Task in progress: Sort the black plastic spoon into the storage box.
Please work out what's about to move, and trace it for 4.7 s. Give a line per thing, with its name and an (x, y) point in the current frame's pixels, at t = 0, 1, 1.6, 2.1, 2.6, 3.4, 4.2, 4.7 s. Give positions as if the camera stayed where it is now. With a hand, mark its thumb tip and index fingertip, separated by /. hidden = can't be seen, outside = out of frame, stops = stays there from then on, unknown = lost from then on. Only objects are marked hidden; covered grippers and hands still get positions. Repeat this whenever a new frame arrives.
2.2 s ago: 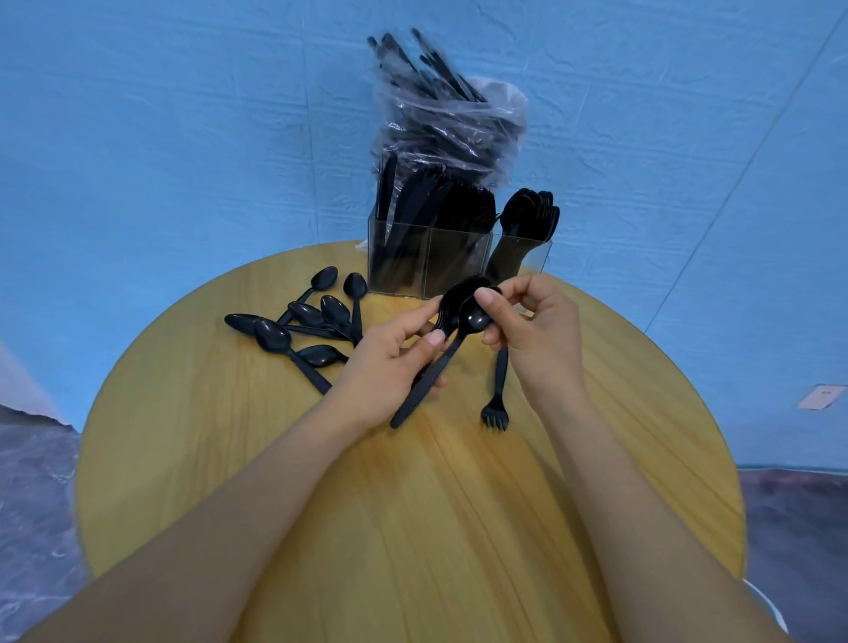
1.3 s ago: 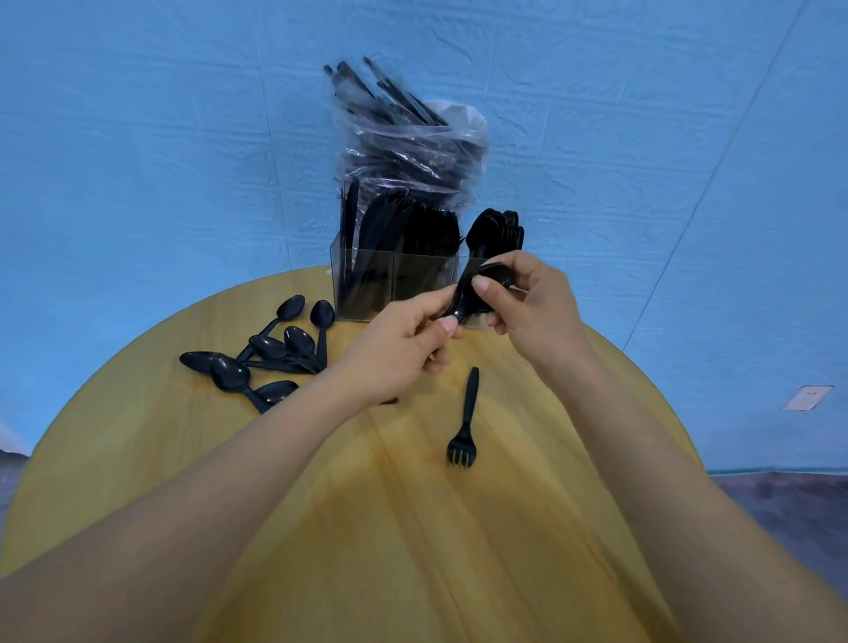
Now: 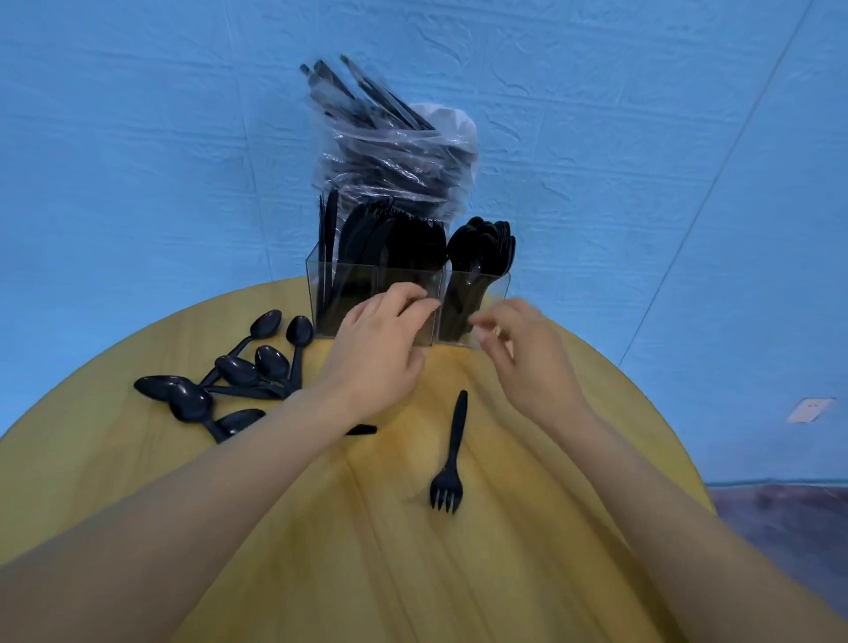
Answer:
black plastic fork: (452, 456) (442, 389) (458, 185) (448, 198) hidden hidden hidden hidden
stack of black plastic spoons: (207, 419) (207, 419) (207, 419) (207, 419) (207, 419) (207, 419) (301, 449) (276, 402)
black plastic spoon: (280, 373) (280, 373) hidden hidden hidden (288, 384) (363, 386) (368, 348)
left hand: (425, 341)/(439, 288) (324, 436)/(337, 410) (359, 294)/(375, 246) (363, 293)/(382, 247) (363, 294)/(384, 245) (215, 399)/(191, 363) (321, 401)/(299, 355) (278, 355)/(291, 342)
right hand: (479, 325)/(469, 314) (434, 393)/(435, 376) (438, 190)/(435, 199) (433, 189)/(445, 178) (422, 229)/(425, 228) (280, 416)/(293, 372) (375, 398)/(377, 406) (374, 371)/(375, 389)

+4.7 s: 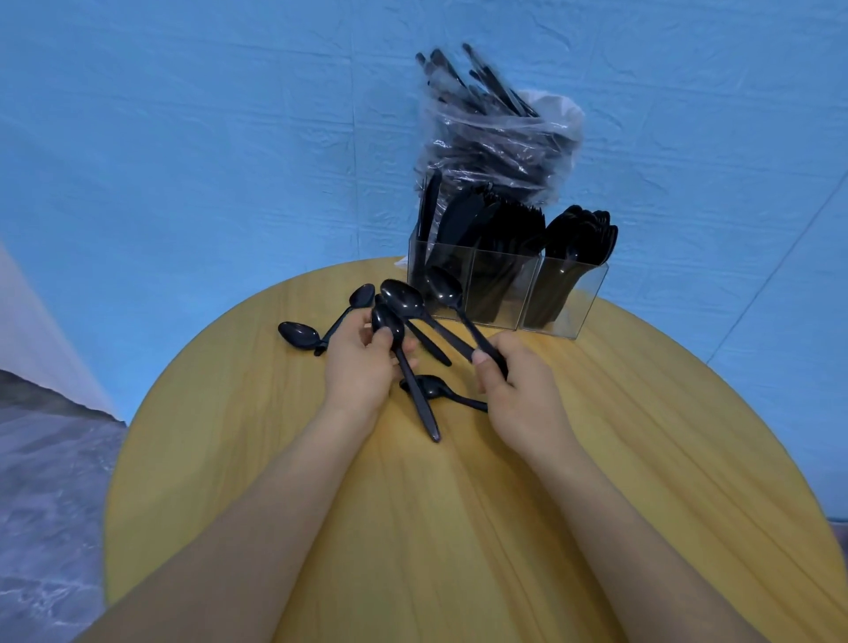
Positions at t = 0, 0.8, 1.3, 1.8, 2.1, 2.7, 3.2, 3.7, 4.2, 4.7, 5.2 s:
stack of black plastic spoons: (404, 361) (402, 360) (413, 367) (414, 361) (437, 348) (358, 341) (341, 333) (374, 333) (415, 345) (419, 352) (428, 353)
black plastic spoon: (396, 327) (396, 327) (396, 327) (396, 327) (396, 327) (396, 327) (398, 320) (428, 318) (427, 345) hidden hidden
black plastic spoon: (453, 395) (453, 395) (453, 395) (453, 395) (453, 395) (456, 404) (419, 307) (473, 316) (462, 332) (506, 310) (478, 351)
black plastic spoon: (469, 325) (436, 336) (430, 344) hidden hidden hidden hidden hidden hidden hidden hidden
left hand: (385, 325)/(398, 313) (402, 325)/(409, 299) (406, 325)/(412, 301) (406, 316)/(414, 282) (434, 324)/(453, 312) (356, 315)/(370, 302) (349, 314)/(365, 308) (385, 315)/(398, 310) (425, 327)/(434, 311) (422, 329)/(430, 311) (435, 332)/(449, 317)
right hand: (476, 346)/(474, 363) (453, 351)/(446, 378) (452, 355)/(423, 340) (411, 384)/(406, 335) (439, 365)/(423, 349) (446, 400)/(458, 400) (413, 323)/(428, 321) (444, 331)/(451, 333) (430, 350)/(437, 351) (497, 302)/(487, 318) (465, 318)/(455, 314)

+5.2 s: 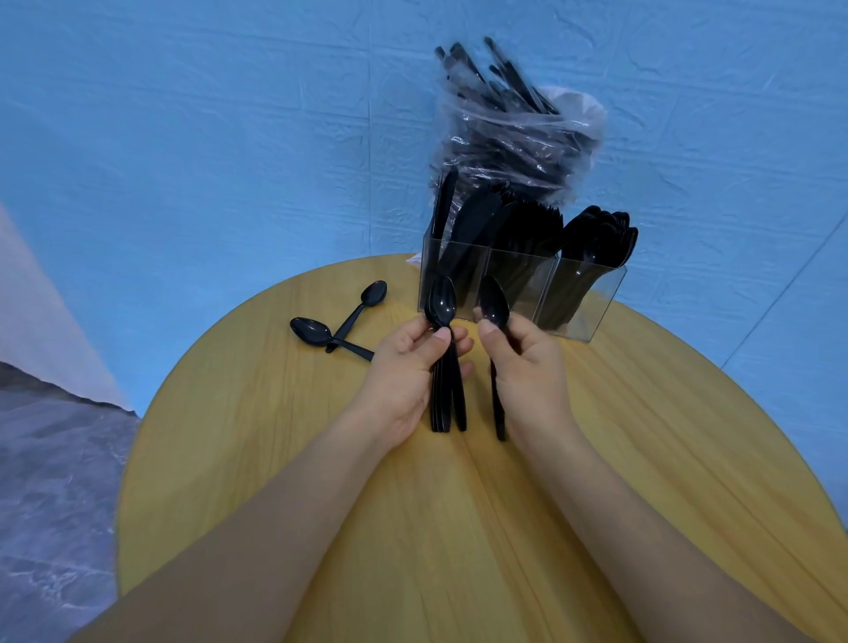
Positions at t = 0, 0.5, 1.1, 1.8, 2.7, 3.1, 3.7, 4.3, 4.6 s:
stack of black plastic spoons: (444, 354) (459, 372) (437, 374) (281, 331) (395, 338) (428, 340) (426, 340) (470, 363) (482, 365)
black plastic spoon: (331, 341) (331, 341) (331, 341) (314, 332) (429, 330) (464, 357) (477, 355) hidden hidden
black plastic spoon: (358, 312) (358, 312) (358, 312) (314, 302) (388, 314) hidden hidden hidden hidden
black plastic spoon: (496, 354) (471, 372) hidden hidden hidden hidden hidden hidden hidden
left hand: (448, 332)/(462, 317) (471, 342)/(490, 327) (446, 346)/(466, 337) (262, 306)/(280, 300) (389, 317)/(406, 308) (422, 316)/(445, 310) (427, 312)/(441, 308) (480, 338)/(492, 321) (486, 337)/(498, 321)
right hand: (480, 319)/(470, 315) (480, 329)/(483, 314) (483, 316)/(476, 305) (317, 337)/(331, 321) (449, 355)/(441, 346) (460, 366)/(446, 359) (474, 366)/(466, 362) (503, 350)/(480, 317) (504, 341)/(486, 317)

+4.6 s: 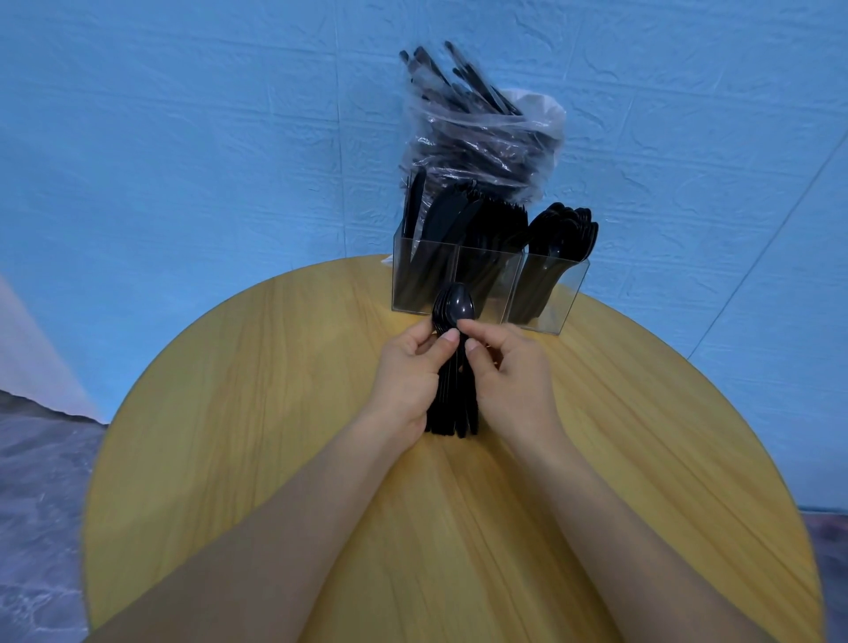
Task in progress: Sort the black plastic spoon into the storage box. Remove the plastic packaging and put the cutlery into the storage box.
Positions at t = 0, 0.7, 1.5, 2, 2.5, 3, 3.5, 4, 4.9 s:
stack of black plastic spoons: (454, 359) (475, 374) (569, 281) (615, 215) (549, 258) (532, 264) (532, 264) (532, 264) hidden
left hand: (456, 331)/(467, 316) (484, 355)/(510, 350) (551, 271)/(557, 279) (518, 276)/(548, 237) (522, 276)/(550, 233) (538, 231)/(555, 207) (422, 133)/(422, 72) (417, 140)/(424, 88) (427, 185)/(424, 150)
right hand: (473, 334)/(455, 312) (490, 316)/(490, 298) (600, 236)/(601, 247) (667, 166)/(662, 176) (569, 208)/(571, 218) (572, 188)/(565, 172) (464, 105)/(504, 45) (466, 90)/(482, 88) (501, 89)/(513, 91)

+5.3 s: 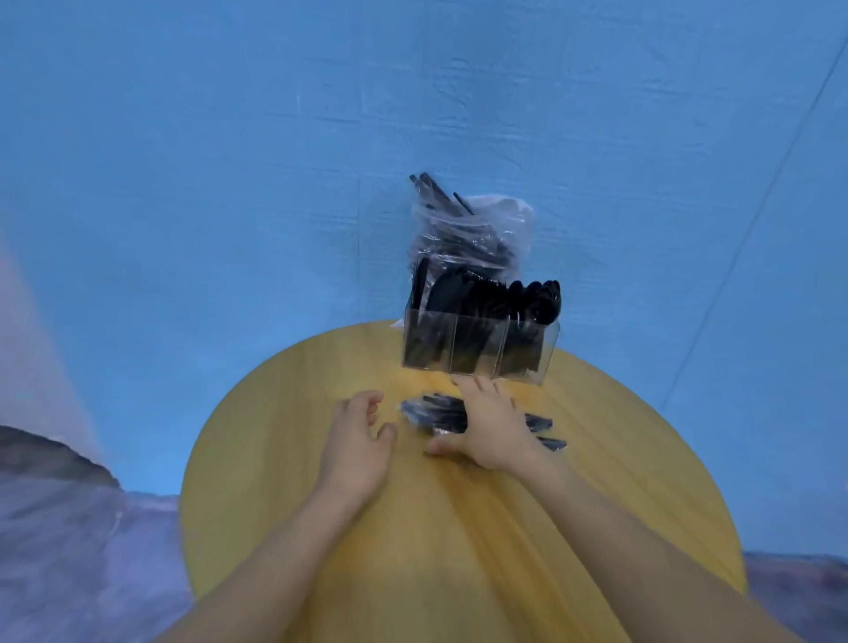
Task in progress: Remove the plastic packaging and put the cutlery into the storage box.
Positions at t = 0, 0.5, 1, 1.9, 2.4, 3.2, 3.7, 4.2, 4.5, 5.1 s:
clear plastic cutlery wrapper: (457, 415) (452, 420) (439, 415) (462, 435) (472, 446) (472, 444) (470, 446) (474, 445) (467, 440) (479, 435)
wrapped black cutlery packet: (488, 411) (486, 417) (511, 434) stops
wrapped black spoon packet: (453, 424) (475, 446) (475, 446) (477, 457) (469, 461) (471, 463) (472, 464) (473, 467) (466, 466) (463, 453)
wrapped black cutlery packet: hidden hidden (495, 438) (516, 444) (530, 448) hidden hidden hidden hidden hidden
left hand: (387, 419)/(380, 393) (414, 419)/(426, 399) (420, 420)/(414, 402) (425, 424)/(430, 416) (439, 423)/(447, 432) (477, 456)/(458, 434) (436, 421)/(435, 435) (447, 427)/(444, 436) (425, 418)/(430, 431) (364, 394)/(362, 392)
right hand: (422, 437)/(450, 375) (506, 427)/(502, 410) (511, 434)/(501, 422) (489, 422)/(487, 416) (477, 445)/(477, 463) (485, 437)/(484, 451) (480, 439)/(482, 451) (481, 443)/(485, 455) (474, 445)/(477, 454) (495, 435)/(496, 447)

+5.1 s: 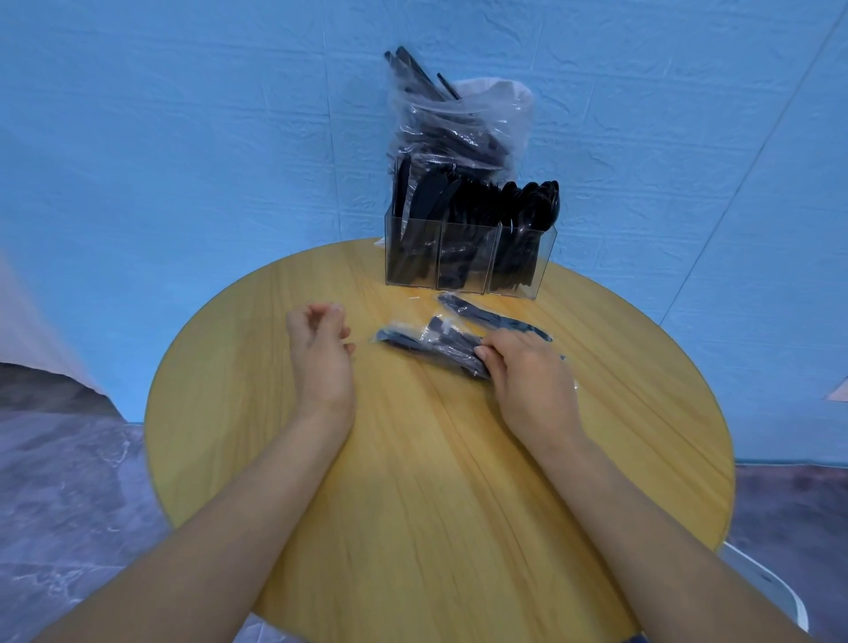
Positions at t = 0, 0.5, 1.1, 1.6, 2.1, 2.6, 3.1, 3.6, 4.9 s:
clear plastic cutlery wrapper: (464, 343) (460, 341) (464, 336) (473, 334) (464, 339) (467, 340) (426, 422) stops
black plastic knife: hidden hidden (458, 331) (455, 333) (445, 335) (350, 276) (436, 262) (444, 221) (435, 194)
black plastic fork: hidden hidden (458, 338) (455, 338) (445, 339) (350, 281) (433, 270) (435, 240) (383, 233)
wrapped black spoon packet: (440, 353) (474, 364) stops
left hand: (337, 303)/(334, 300) (420, 329)/(424, 335) (402, 318)/(411, 313) (408, 324)/(412, 322) (412, 327)/(415, 330) (315, 289)/(317, 293) (401, 269)/(400, 269) (421, 256)/(437, 258) (379, 258)/(385, 250)
right hand: (482, 344)/(483, 356) (467, 347)/(467, 359) (527, 317)/(534, 320) (551, 312)/(551, 314) (535, 315)/(536, 317) (550, 333)/(536, 323) (470, 226)/(473, 237) (455, 192)/(450, 188) (428, 183)/(442, 175)

